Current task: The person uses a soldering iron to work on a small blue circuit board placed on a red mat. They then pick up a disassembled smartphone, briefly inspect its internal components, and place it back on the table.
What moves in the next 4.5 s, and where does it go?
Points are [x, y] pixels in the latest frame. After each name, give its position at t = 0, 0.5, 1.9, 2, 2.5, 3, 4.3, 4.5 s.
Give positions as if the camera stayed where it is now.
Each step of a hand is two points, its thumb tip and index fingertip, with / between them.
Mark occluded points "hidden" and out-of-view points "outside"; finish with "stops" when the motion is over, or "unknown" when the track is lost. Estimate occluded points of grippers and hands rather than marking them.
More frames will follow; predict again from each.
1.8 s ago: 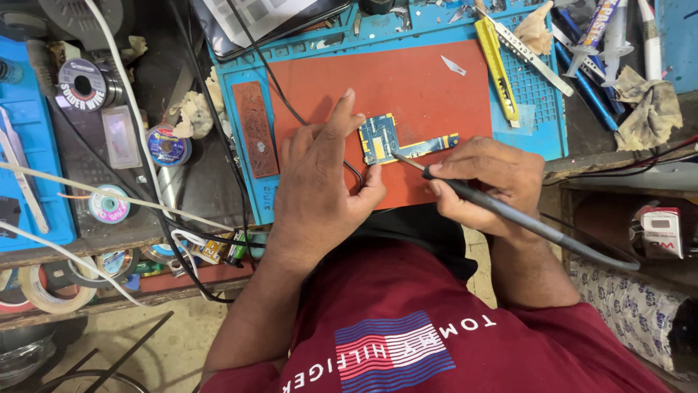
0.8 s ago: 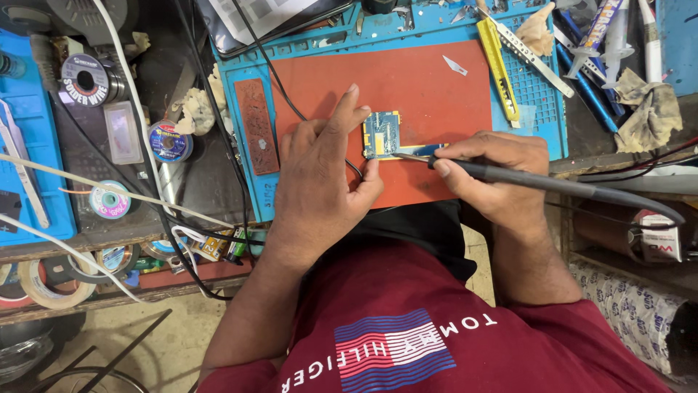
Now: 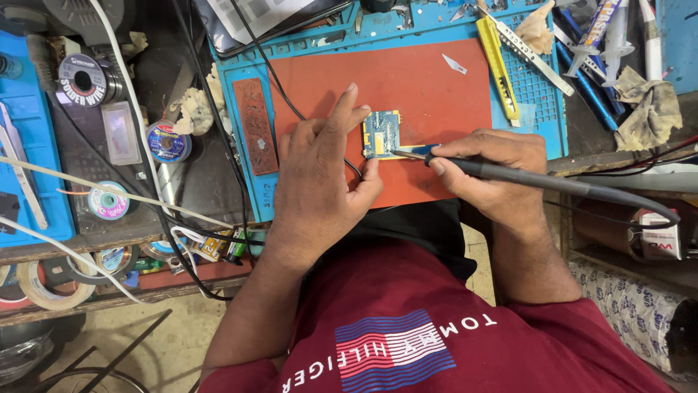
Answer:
soldering iron: [491, 171] [492, 177] [500, 150] [499, 150] [497, 151] [500, 147] [499, 151] [498, 155]
left hand: [374, 165]/[351, 88] [374, 166]/[354, 87] [370, 174]/[368, 93] stops
right hand: [435, 163]/[440, 149] [441, 157]/[444, 138] [444, 141]/[448, 131] [444, 142]/[447, 131] [442, 143]/[445, 131] [442, 142]/[445, 130] [442, 150]/[444, 139] [441, 154]/[442, 142]

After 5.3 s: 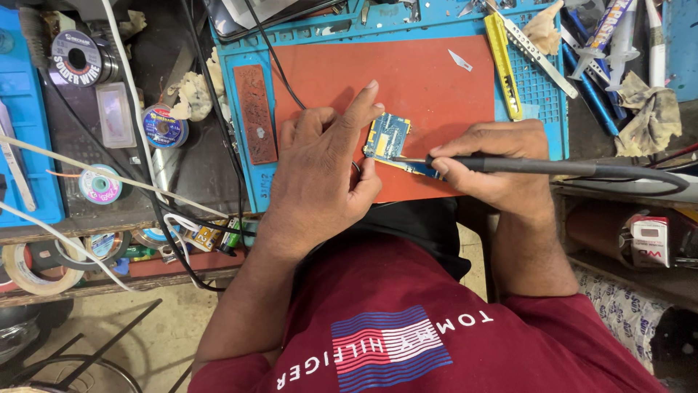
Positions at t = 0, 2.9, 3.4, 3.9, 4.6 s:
blue L-shaped circuit board: [389, 142] [341, 101] stops
blue smartphone with back cover removed: hidden hidden outside outside [401, 185]
left hand: [369, 168]/[371, 86] [380, 187]/[377, 137] [315, 160]/[286, 75] [369, 205]/[343, 154] [379, 214]/[391, 187]

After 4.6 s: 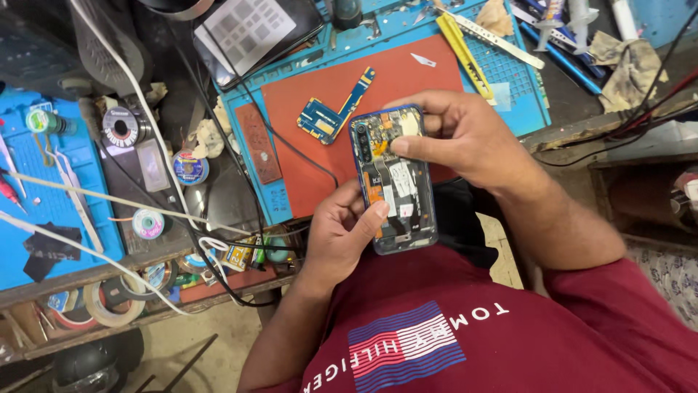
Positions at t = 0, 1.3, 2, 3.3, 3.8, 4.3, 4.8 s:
blue smartphone with back cover removed: [394, 179] [393, 184] [391, 176] [392, 174] [393, 148] [395, 142] [461, 103]
left hand: [380, 209]/[388, 184] [383, 172]/[379, 153] [377, 148]/[380, 144] [371, 134]/[377, 148] [356, 127]/[372, 129] [339, 152]/[374, 116] [347, 176]/[325, 155]
right hand: [405, 148]/[388, 120] [413, 161]/[408, 146] [401, 156]/[400, 137] [400, 155]/[401, 134] [375, 194]/[377, 121] [388, 182]/[376, 131] [504, 74]/[435, 54]

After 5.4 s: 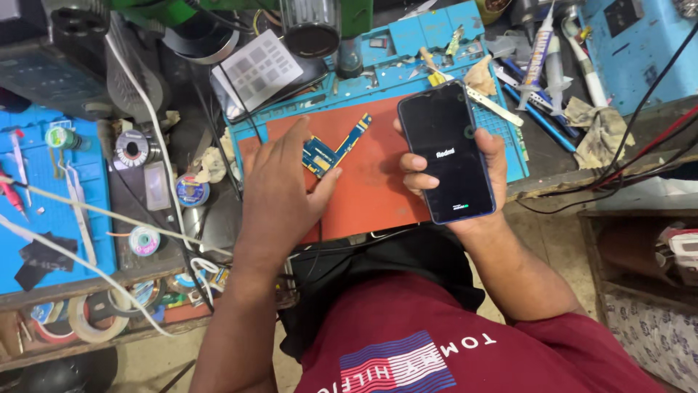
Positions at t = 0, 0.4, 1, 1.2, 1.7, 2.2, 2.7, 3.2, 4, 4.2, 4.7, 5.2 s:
blue L-shaped circuit board: [325, 155] [308, 135] [302, 128] stops
blue smartphone with back cover removed: [446, 153] [442, 155] [447, 157] [430, 175] [384, 186] stops
thin black cable: [257, 133] [319, 201] [270, 170] [272, 157] stops
left hand: [335, 176]/[304, 119] [320, 159]/[296, 102] [278, 227]/[280, 204] [308, 222]/[294, 195] [358, 139]/[363, 123] [365, 136]/[370, 122] stops
right hand: [484, 131]/[421, 110] [480, 132]/[419, 112] [486, 133]/[425, 113] [468, 155]/[401, 137] [405, 160]/[361, 159] [412, 157]/[370, 161] [411, 158]/[368, 162] [409, 159]/[367, 163] [408, 158]/[367, 161] stops

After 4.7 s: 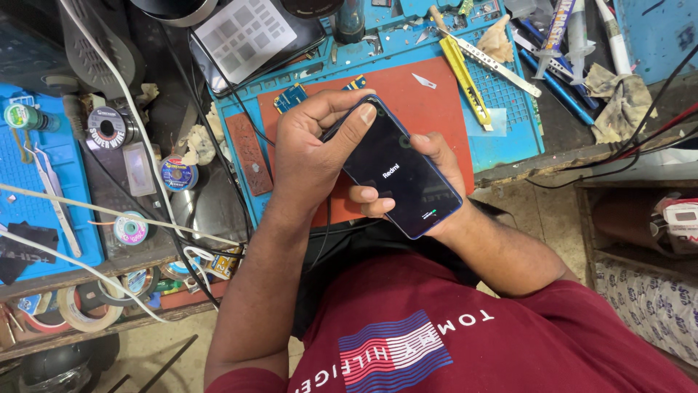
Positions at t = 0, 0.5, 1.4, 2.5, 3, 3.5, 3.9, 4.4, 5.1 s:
blue smartphone with back cover removed: [393, 167] [393, 167] [396, 149] [396, 179] stops
left hand: [369, 113]/[373, 97] [368, 113]/[372, 98] [370, 156]/[363, 107] [376, 145]/[383, 132] [387, 164]/[379, 116] [389, 178]/[372, 110] [387, 175]/[376, 117] [386, 175]/[374, 120] [381, 170]/[368, 116]
right hand: [417, 135]/[370, 139] [417, 134]/[367, 135] [375, 187]/[376, 127] [400, 160]/[397, 130] [404, 146]/[407, 134] [395, 141]/[405, 132] [391, 138]/[401, 141] [391, 139]/[402, 143] [400, 134]/[396, 133]

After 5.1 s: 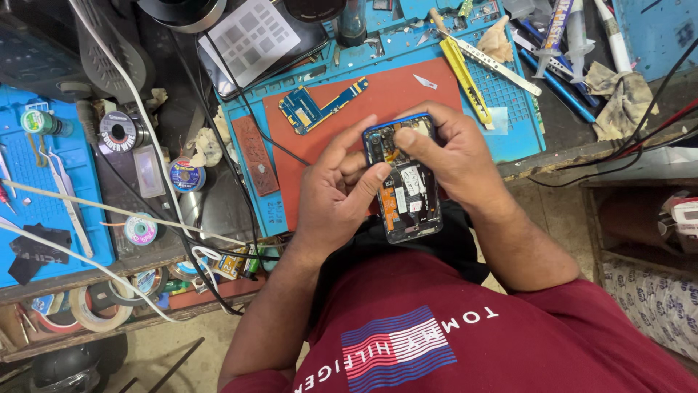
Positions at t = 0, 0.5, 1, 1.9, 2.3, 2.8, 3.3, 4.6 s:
blue smartphone with back cover removed: [402, 178] [397, 169] [395, 170] [389, 173] [390, 175] [390, 176] [382, 164] [369, 173]
left hand: [384, 170]/[371, 117] [381, 165]/[360, 110] [380, 164]/[359, 111] [379, 158]/[365, 121] [382, 161]/[366, 124] [382, 160]/[367, 123] [373, 158]/[347, 120] [353, 137]/[358, 119]
right hand: [402, 134]/[399, 133] [391, 154]/[388, 131] [391, 155]/[387, 131] [405, 150]/[395, 137] [396, 151]/[394, 144] [397, 152]/[396, 146] [382, 210]/[410, 128] [408, 180]/[400, 147]

